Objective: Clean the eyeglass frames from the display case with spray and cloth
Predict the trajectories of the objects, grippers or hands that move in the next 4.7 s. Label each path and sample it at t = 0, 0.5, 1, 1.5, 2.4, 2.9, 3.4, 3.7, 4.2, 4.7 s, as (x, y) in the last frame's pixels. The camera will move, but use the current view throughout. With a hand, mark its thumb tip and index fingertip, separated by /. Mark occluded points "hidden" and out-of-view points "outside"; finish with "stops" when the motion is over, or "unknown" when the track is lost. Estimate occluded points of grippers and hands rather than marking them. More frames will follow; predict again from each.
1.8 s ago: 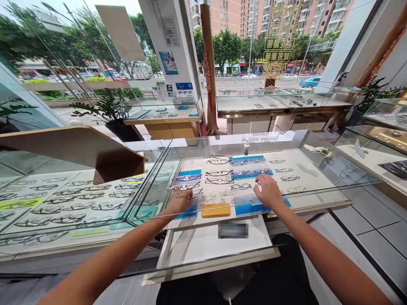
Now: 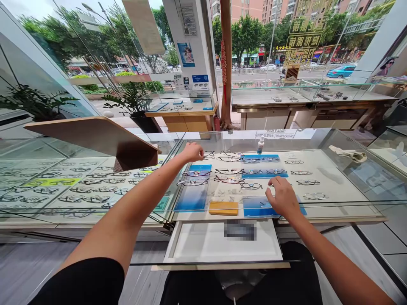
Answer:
small spray bottle: (260, 146) (260, 146) (260, 146) (260, 146) (260, 146) (260, 146) (260, 146) (260, 146) (265, 155) (270, 160)
white drawer with wooden front: (223, 244) (223, 244) (223, 244) (223, 245) (222, 235) (224, 236) (224, 236) (224, 236) hidden hidden
left hand: (203, 158)/(201, 158) (201, 161)/(199, 161) (203, 173)/(202, 166) (173, 260)/(166, 212) (183, 225)/(158, 198) (185, 210)/(167, 196) (187, 208)/(167, 198) (183, 210)/(167, 198) (176, 212)/(158, 196) (188, 221)/(180, 205)
right hand: (269, 188)/(269, 187) (269, 188)/(269, 187) (268, 188)/(268, 187) (268, 235)/(266, 203) (263, 222)/(269, 189) (262, 208)/(267, 184) (266, 197)/(266, 177) (259, 144)/(267, 138) (261, 147)/(265, 148) (265, 152)/(270, 155)

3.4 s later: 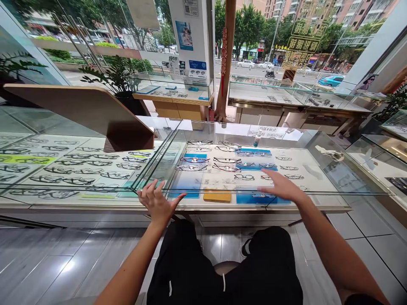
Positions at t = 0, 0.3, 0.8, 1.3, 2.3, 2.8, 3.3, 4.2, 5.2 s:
thin dark-rimmed eyeglasses with red temple tips: (226, 168) (226, 168) (226, 168) (226, 168) (226, 168) (226, 168) (231, 167) (214, 172) (228, 186)
small spray bottle: (257, 140) (257, 140) (260, 149) (264, 153) (265, 154) (266, 153) (267, 154) hidden (210, 176)
left hand: (183, 192)/(164, 181) (180, 194)/(164, 181) (173, 195)/(155, 178) (187, 202)/(179, 187) (187, 182)/(183, 205) (223, 168)/(219, 173) (226, 167)/(226, 168) (213, 174)/(211, 176) (227, 188)/(226, 190)
right hand: (259, 185)/(260, 168) (256, 138)/(264, 133) (257, 141)/(260, 142) (261, 146)/(265, 149) (261, 145)/(265, 150) (259, 150)/(263, 154) (260, 153)/(263, 156) (204, 174)/(209, 174) (236, 195)/(232, 191)

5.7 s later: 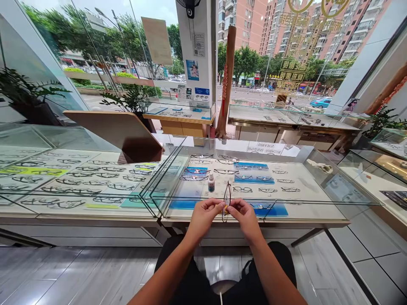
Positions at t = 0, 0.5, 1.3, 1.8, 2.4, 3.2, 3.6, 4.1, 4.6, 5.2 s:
thin dark-rimmed eyeglasses with red temple tips: (226, 202) (226, 207) (226, 210) (229, 206) (231, 211) (230, 214) (221, 199) (238, 207) (245, 214) (261, 211)
left hand: (226, 203)/(225, 207) (223, 209)/(223, 213) (222, 212)/(221, 217) (224, 212)/(224, 215) (226, 215)/(226, 218) (225, 215)/(225, 218) (213, 205)/(213, 207) (228, 216)/(229, 218) (234, 221)/(238, 221) (215, 188)/(206, 177)
right hand: (228, 208)/(230, 207) (232, 210)/(233, 211) (253, 207)/(250, 207) (236, 224)/(223, 212) (234, 225)/(226, 216) (240, 219)/(237, 219) (242, 223)/(237, 218) (232, 227)/(227, 214) (236, 223)/(231, 216) (255, 214)/(250, 210)

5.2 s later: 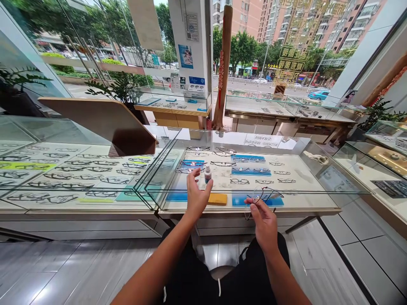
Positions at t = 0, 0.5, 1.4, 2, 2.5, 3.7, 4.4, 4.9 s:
thin dark-rimmed eyeglasses with red temple tips: (258, 202) (257, 201) (230, 201) (226, 204) (234, 192) (289, 198) (345, 227) (363, 242)
small spray bottle: (208, 175) (207, 175) (209, 192) (212, 194) (216, 202) hidden hidden hidden
left hand: (211, 181)/(202, 169) (215, 178)/(213, 172) (212, 185)/(213, 197) (216, 188)/(214, 199) (223, 197)/(216, 209) unknown
right hand: (251, 205)/(246, 202) (253, 206)/(246, 202) (229, 199)/(220, 205) (224, 203)/(214, 209) (232, 190)/(222, 194) (293, 193)/(285, 195) (354, 224)/(339, 222) (374, 240)/(352, 238)

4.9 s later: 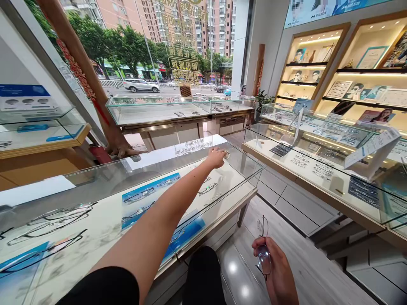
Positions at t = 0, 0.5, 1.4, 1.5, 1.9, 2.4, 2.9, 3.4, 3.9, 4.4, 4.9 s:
thin dark-rimmed eyeglasses with red temple tips: (263, 247) (245, 245) outside outside outside outside outside outside outside outside outside
beige cleaning cloth: (225, 154) (192, 163) outside outside hidden outside outside hidden hidden outside outside
left hand: (223, 161)/(228, 155) (187, 151)/(186, 143) outside outside unknown
right hand: (268, 240)/(257, 245) (250, 239)/(239, 242) outside outside outside unknown

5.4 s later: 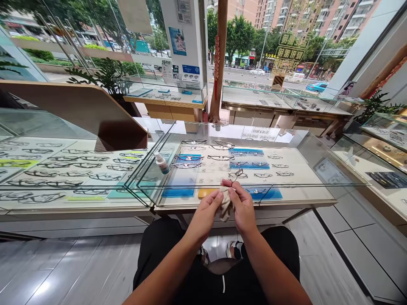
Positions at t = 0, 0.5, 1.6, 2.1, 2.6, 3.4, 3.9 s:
thin dark-rimmed eyeglasses with red temple tips: (233, 185) (231, 186) (236, 186) (237, 187) (248, 184) (227, 200) (226, 203)
beige cleaning cloth: (225, 203) (227, 206) (231, 204) (231, 204) (221, 200) (231, 190) (229, 193)
left hand: (226, 192)/(232, 191) (231, 195)/(235, 196) (236, 194)/(239, 192) (237, 195)/(240, 193) (214, 182)/(219, 183) (224, 182)/(225, 195) (223, 182)/(225, 193)
right hand: (229, 189)/(223, 182) (231, 188)/(221, 185) (234, 185)/(227, 184) (235, 186)/(228, 187) (250, 184)/(242, 187) (224, 203)/(217, 209) (222, 206)/(216, 212)

